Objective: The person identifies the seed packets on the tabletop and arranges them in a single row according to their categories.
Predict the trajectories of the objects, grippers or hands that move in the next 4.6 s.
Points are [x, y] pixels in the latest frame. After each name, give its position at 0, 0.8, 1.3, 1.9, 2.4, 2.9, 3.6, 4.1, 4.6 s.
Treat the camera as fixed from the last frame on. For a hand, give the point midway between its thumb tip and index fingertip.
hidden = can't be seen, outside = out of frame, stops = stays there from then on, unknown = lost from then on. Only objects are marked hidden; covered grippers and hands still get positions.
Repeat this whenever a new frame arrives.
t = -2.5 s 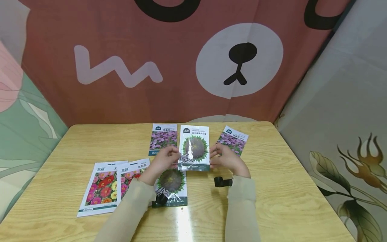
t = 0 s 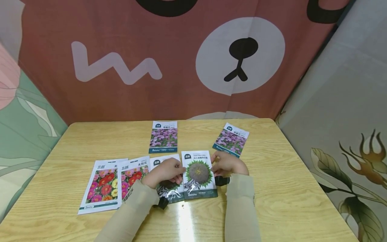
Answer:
sunflower seed packet: [198, 174] [196, 175] [195, 175] [194, 175] [188, 179] stops
left hand: [186, 174] [183, 173] [183, 174] [184, 173] [180, 164] [164, 147] [156, 144] unknown
right hand: [213, 167] [211, 167] [211, 167] [211, 165] [215, 156] [208, 148] [193, 144] [181, 141] [180, 142]

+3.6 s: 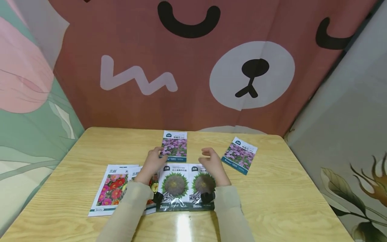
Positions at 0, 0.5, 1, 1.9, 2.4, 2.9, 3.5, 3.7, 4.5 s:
purple flower seed packet: [174, 146] [174, 146] [175, 146] [178, 146] [187, 146] [198, 152] [212, 162] [217, 166] [230, 180]
right hand: [202, 154] [190, 151] [189, 151] [193, 151] [201, 153] [215, 155] [233, 153] [236, 154] [244, 162]

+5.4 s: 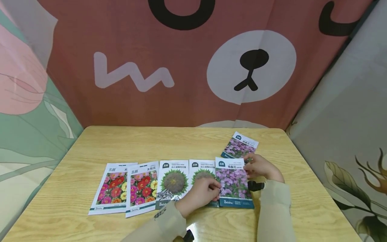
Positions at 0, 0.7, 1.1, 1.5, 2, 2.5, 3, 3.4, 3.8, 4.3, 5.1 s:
left hand: [222, 191] [222, 191] [222, 192] [221, 188] [219, 168] [215, 155] [219, 153] [220, 151] stops
right hand: [244, 165] [245, 169] [245, 169] [249, 167] [250, 160] [256, 149] [259, 144] [256, 142] [255, 141] [256, 134] unknown

